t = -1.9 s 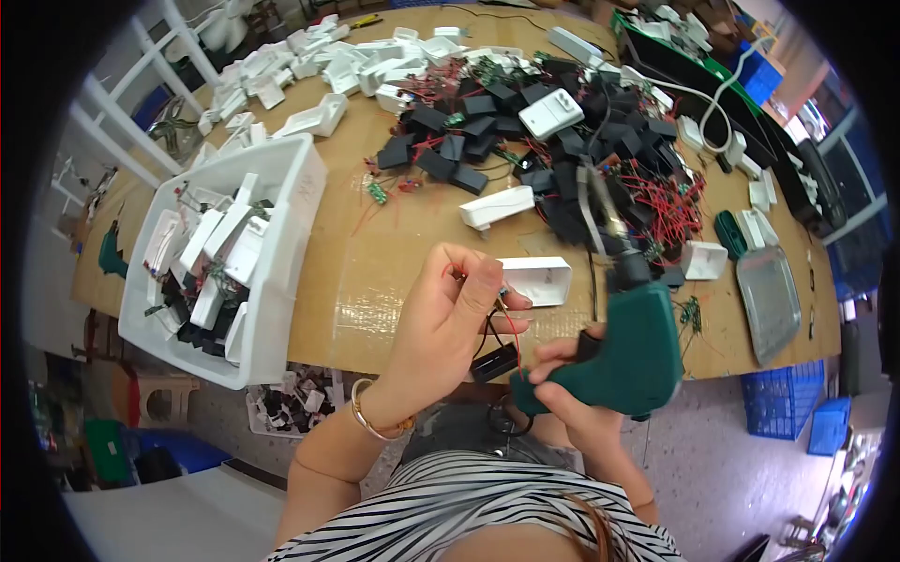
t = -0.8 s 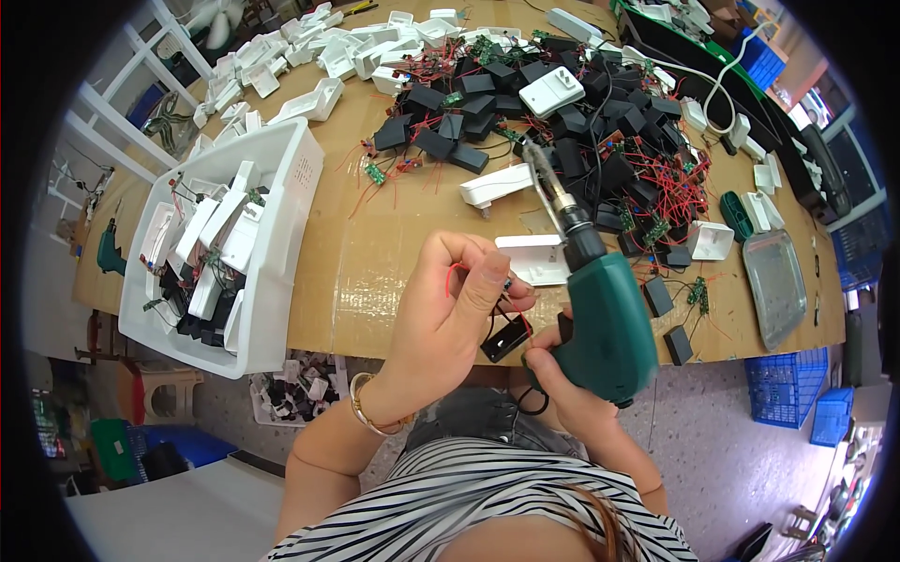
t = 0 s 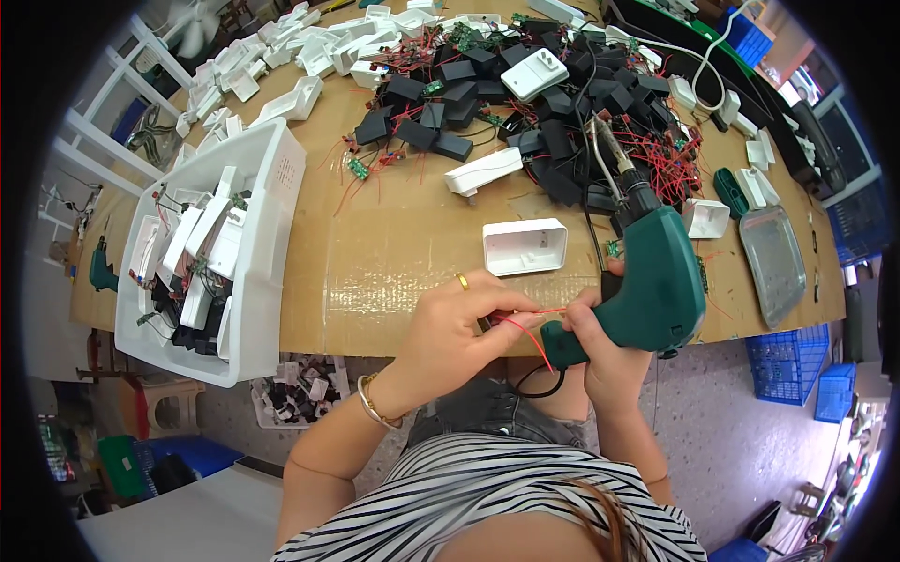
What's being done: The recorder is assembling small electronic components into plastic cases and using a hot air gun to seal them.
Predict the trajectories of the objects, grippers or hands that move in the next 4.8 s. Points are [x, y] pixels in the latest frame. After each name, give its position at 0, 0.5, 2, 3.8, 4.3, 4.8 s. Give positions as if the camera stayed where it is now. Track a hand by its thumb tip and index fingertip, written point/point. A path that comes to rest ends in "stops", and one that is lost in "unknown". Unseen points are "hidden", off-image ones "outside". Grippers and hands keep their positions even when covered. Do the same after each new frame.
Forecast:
green soldering gun: [655, 284] [672, 350] [642, 384] [633, 359] [636, 355] [637, 353]
white plastic case: [525, 246] [539, 244] [540, 240] [550, 239] stops
black module with circuit board and red wires: [487, 325] [426, 319] stops
left hand: [525, 322]/[531, 310] [534, 273]/[526, 268] [535, 270]/[525, 271] [546, 271]/[536, 275] [544, 272]/[534, 276] unknown
right hand: [575, 309]/[608, 263] [614, 360]/[637, 324] [605, 409]/[609, 363] [594, 392]/[607, 353] [598, 388]/[610, 352] [601, 384]/[609, 355]

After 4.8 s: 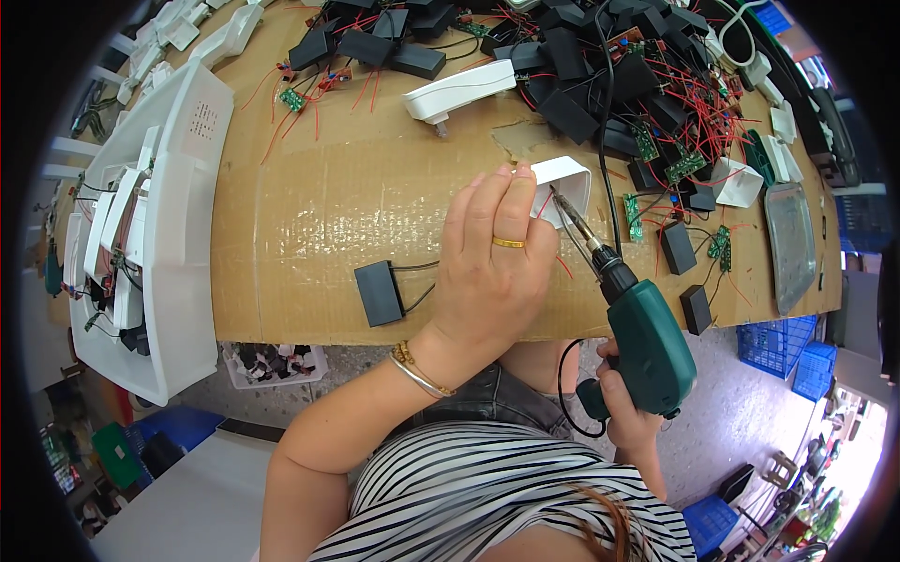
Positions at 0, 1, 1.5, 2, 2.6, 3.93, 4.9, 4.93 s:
black module with circuit board and red wires: [378, 292] [379, 291] [378, 293] [378, 292] [379, 292] [400, 286] stops

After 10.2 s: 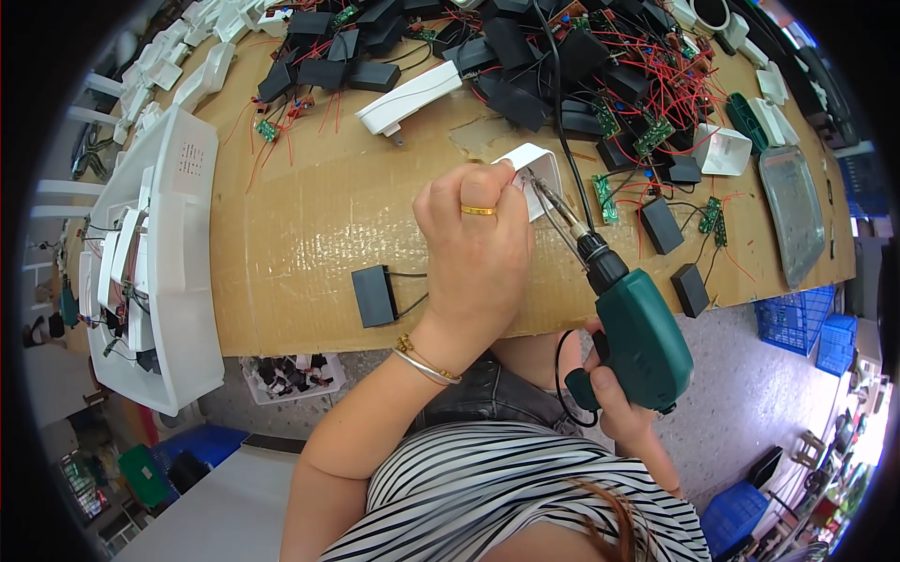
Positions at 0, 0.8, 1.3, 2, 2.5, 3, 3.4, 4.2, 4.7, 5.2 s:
green soldering gun: [643, 334] [680, 315] [678, 308] [676, 296] [666, 296] [677, 291] [675, 293] [677, 294] [677, 291] [675, 313]
white plastic case: [200, 81] [200, 81] [200, 81] [200, 81] [208, 83] [292, 21] [443, 146] [451, 143] stops
black module with circuit board and red wires: [322, 73] [322, 73] [322, 73] [322, 73] [322, 73] [322, 73] [322, 73] [256, 122] [208, 170] [297, 259]
left hand: [508, 218]/[512, 206] [510, 219]/[510, 209] [507, 238]/[491, 169] [80, 211]/[54, 218] [241, 47]/[238, 52] [327, 56]/[295, 24] [482, 225]/[465, 167] [356, 59]/[326, 36] [189, 155]/[237, 130] [333, 277]/[318, 241]
right hand: [591, 376]/[606, 315] [652, 349]/[626, 283] [645, 345]/[626, 276] [647, 329]/[628, 268] [636, 324]/[628, 270] [649, 326]/[634, 269] [643, 329]/[625, 269] [653, 328]/[628, 271] [652, 325]/[628, 269] [654, 354]/[620, 279]

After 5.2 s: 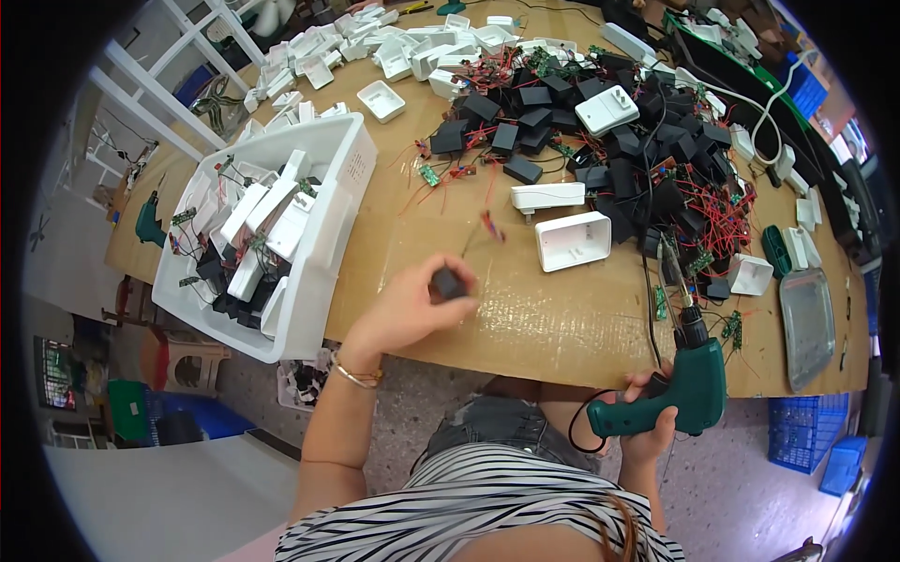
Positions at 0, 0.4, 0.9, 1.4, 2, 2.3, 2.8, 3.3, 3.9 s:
green soldering gun: [695, 385] [689, 385] [693, 387] [692, 388] [671, 376] [669, 367] [664, 354] [660, 344] [660, 337]
black module with circuit board and red wires: [447, 284] [438, 325] [435, 285] [457, 281] stops
left hand: [472, 306]/[462, 277] [502, 261]/[466, 231] [478, 233]/[477, 234] [564, 248]/[555, 244] [573, 254]/[567, 246] stops
right hand: [677, 410]/[661, 359] [668, 415]/[653, 363] [669, 417]/[656, 363] [671, 417]/[657, 363] [642, 403]/[642, 364] [636, 393]/[642, 357] [626, 381]/[634, 355] [625, 373]/[636, 343] [629, 367]/[637, 343]

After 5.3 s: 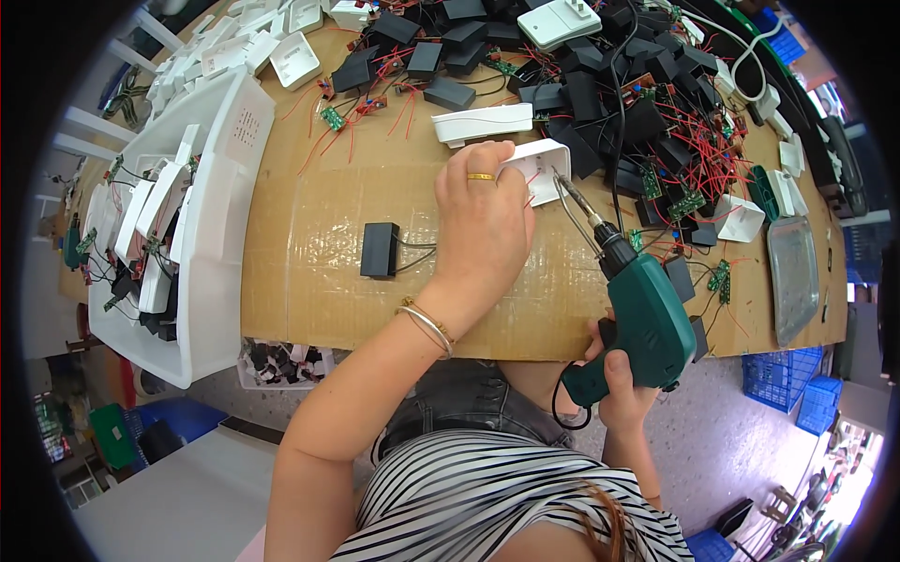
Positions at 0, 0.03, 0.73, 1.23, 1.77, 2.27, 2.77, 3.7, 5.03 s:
green soldering gun: [650, 318] [649, 318] [646, 321] [647, 318] [650, 310] [650, 298] [653, 287] stops
left hand: [522, 199]/[517, 189] [523, 200]/[517, 187] [520, 237]/[517, 223] [523, 176]/[517, 170] [532, 179]/[525, 174] [528, 177]/[520, 168] [528, 177]/[522, 167] unknown
right hand: [610, 352]/[622, 308] [608, 353]/[620, 308] [605, 359]/[613, 313] [604, 354]/[614, 311] [614, 346]/[618, 307] [613, 339]/[617, 302] [624, 326]/[619, 287] [628, 318]/[623, 280] [628, 319]/[621, 281]

